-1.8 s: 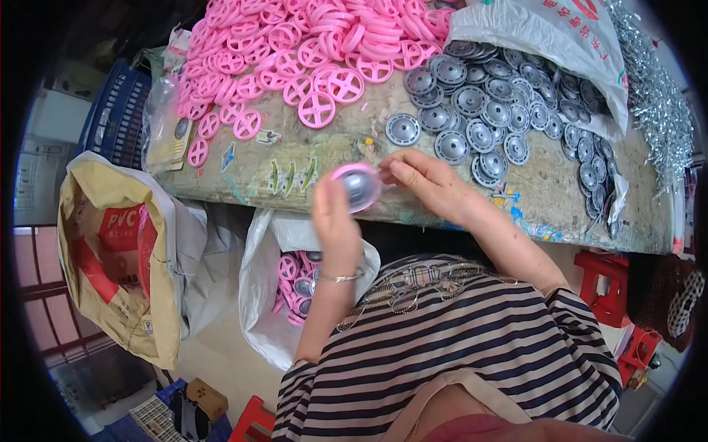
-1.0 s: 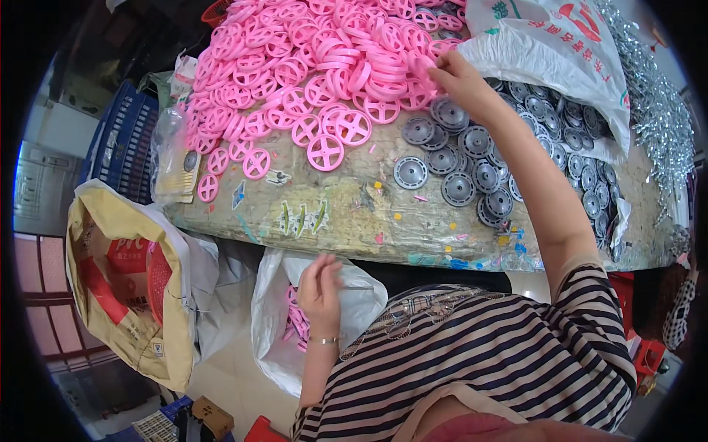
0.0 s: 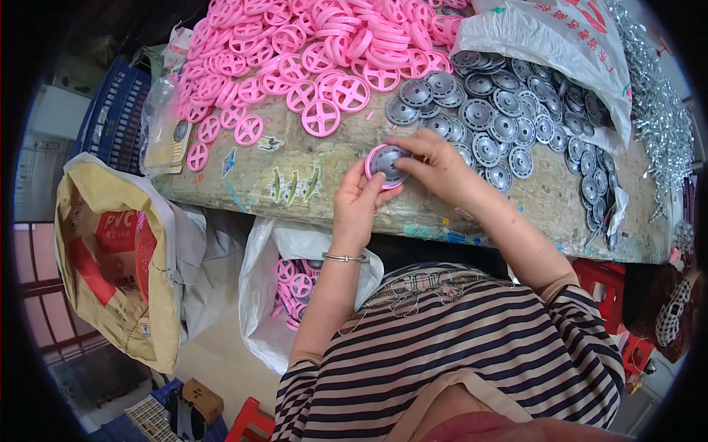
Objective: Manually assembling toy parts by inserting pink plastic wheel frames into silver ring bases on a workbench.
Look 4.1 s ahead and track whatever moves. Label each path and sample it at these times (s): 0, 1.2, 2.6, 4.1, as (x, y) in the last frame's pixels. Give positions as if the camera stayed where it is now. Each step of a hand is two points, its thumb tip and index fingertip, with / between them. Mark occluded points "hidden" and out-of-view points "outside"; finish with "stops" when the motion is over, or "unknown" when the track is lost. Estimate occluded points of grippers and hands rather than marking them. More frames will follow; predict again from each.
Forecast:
pink wheel frame: hidden (397, 56) (378, 163) hidden
silver hub disc: (402, 110) (402, 110) (381, 163) hidden
left hand: (378, 174)/(377, 155) (282, 263)/(282, 254) (361, 162)/(375, 154) (343, 189)/(324, 168)
right hand: (402, 161)/(392, 138) (397, 62)/(401, 55) (406, 183)/(384, 158) (373, 165)/(370, 161)

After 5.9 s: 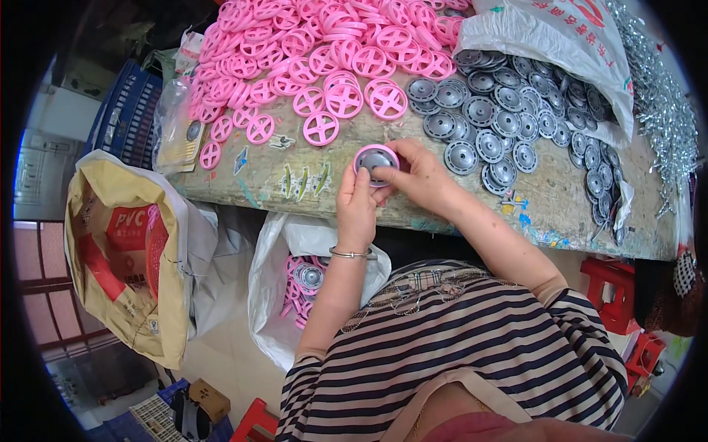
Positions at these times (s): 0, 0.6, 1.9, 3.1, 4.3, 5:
pink wheel frame: hidden hidden (363, 163) (386, 167) hidden hidden
pink wheel frame: (386, 99) (386, 99) (386, 99) (386, 99) (387, 158) (377, 159)
silver hub disc: hidden hidden (417, 91) (417, 91) (421, 103) (378, 155)
left hand: (359, 169)/(368, 154) (392, 184)/(354, 143) (340, 199)/(331, 175) (377, 170)/(378, 151) (393, 156)/(391, 146) (389, 165)/(383, 143)
right hand: (381, 169)/(382, 160) (379, 180)/(375, 170) (370, 170)/(366, 126) (390, 165)/(390, 154) (431, 106)/(428, 86) (397, 154)/(389, 124)

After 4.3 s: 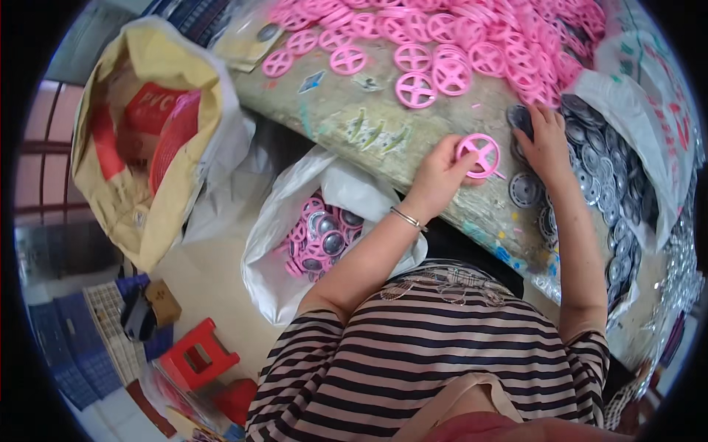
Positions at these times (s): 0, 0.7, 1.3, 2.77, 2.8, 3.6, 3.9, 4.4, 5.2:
pink wheel frame: (478, 156) (468, 152) (469, 159) (327, 212) (325, 217) hidden hidden hidden hidden
silver hub disc: (520, 119) (478, 150) (482, 161) (341, 213) (338, 218) hidden hidden hidden hidden
pink wheel frame: hidden hidden hidden hidden hidden (461, 145) (468, 156) (474, 157) (328, 230)
silver hub disc: hidden hidden (518, 148) (518, 148) (518, 148) (517, 140) (517, 137) (477, 157) (327, 231)
left hand: (472, 154)/(472, 143) (466, 161)/(467, 136) (459, 161)/(464, 140) (316, 205)/(317, 192) (313, 211)/(314, 199) (454, 147)/(465, 136) (457, 156)/(467, 147) (464, 161)/(472, 143) (311, 213)/(316, 207)
right hand: (520, 124)/(526, 106) (478, 154)/(484, 123) (470, 160)/(470, 145) (506, 69)/(520, 50) (505, 67)/(520, 48) (494, 165)/(500, 138) (510, 142)/(520, 121) (477, 158)/(483, 135) (505, 93)/(519, 72)

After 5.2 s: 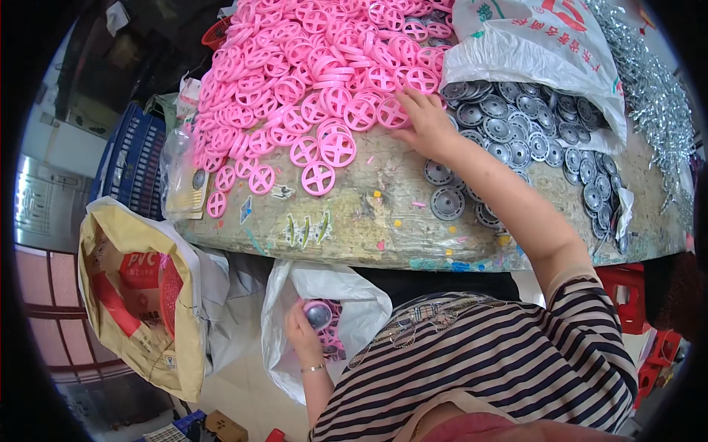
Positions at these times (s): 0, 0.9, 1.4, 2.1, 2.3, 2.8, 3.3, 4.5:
pink wheel frame: (393, 113) (391, 203) (388, 201) (393, 208) (381, 220) hidden hidden hidden
silver hub disc: hidden (435, 146) (404, 170) (394, 206) (381, 217) hidden hidden hidden
pink wheel frame: hidden (398, 120) (398, 120) (398, 120) (398, 120) (394, 118) (382, 215) (381, 222)
silver hub disc: hidden hidden hidden (407, 174) (407, 174) (407, 174) (406, 176) (382, 222)
left hand: (297, 307)/(300, 300) (381, 211)/(383, 194) (382, 208)/(382, 189) (384, 211)/(384, 189) (364, 222)/(367, 205) (298, 307)/(287, 298) (377, 214)/(376, 199) (367, 226)/(370, 209)
right hand: (394, 129)/(396, 101) (441, 144)/(443, 124) (407, 175)/(398, 150) (396, 207)/(395, 195) (393, 194)/(393, 182) (391, 128)/(396, 108) (399, 183)/(399, 171) (388, 209)/(384, 205)

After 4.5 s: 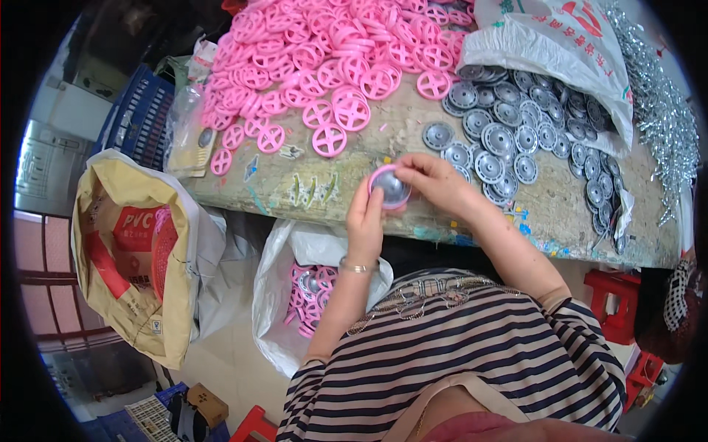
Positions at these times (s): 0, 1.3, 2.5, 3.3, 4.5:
heap of pink wheel frames: (326, 55) (326, 55) (348, 58) (346, 53) (348, 69)
left hand: (374, 192)/(378, 176) (248, 137)/(230, 130) (230, 78)/(233, 82) (289, 70)/(290, 71) (329, 52)/(330, 48)
right hand: (397, 176)/(393, 173) (417, 123)/(413, 121) (423, 19)/(419, 8) (415, 46)/(408, 41) (376, 18)/(388, 25)

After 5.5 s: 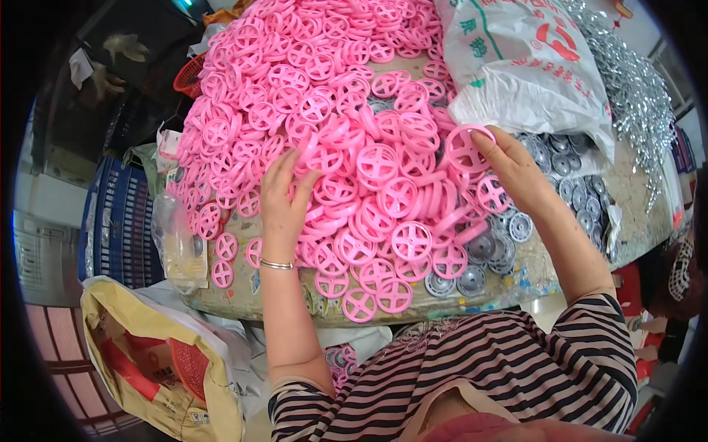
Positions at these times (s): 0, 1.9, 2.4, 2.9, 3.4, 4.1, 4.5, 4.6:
pink wheel frame: hidden (398, 281) (403, 280) (421, 284) (430, 283) (422, 277) (429, 286) (431, 290)
silver hub disc: hidden hidden (475, 222) (479, 223) (489, 220) (456, 264) (430, 285) (431, 291)
left hand: (317, 178)/(301, 155) (389, 281)/(386, 277) (395, 286)/(391, 277) (413, 290)/(411, 276) (425, 288)/(423, 274) (419, 286)/(412, 268) (423, 293)/(419, 272) (423, 298)/(420, 276)
right hand: (475, 140)/(461, 142) (421, 270)/(414, 242) (479, 226)/(492, 205) (484, 224)/(486, 207) (503, 220)/(502, 212) (470, 260)/(469, 254) (441, 281)/(443, 269) (439, 289)/(434, 280)

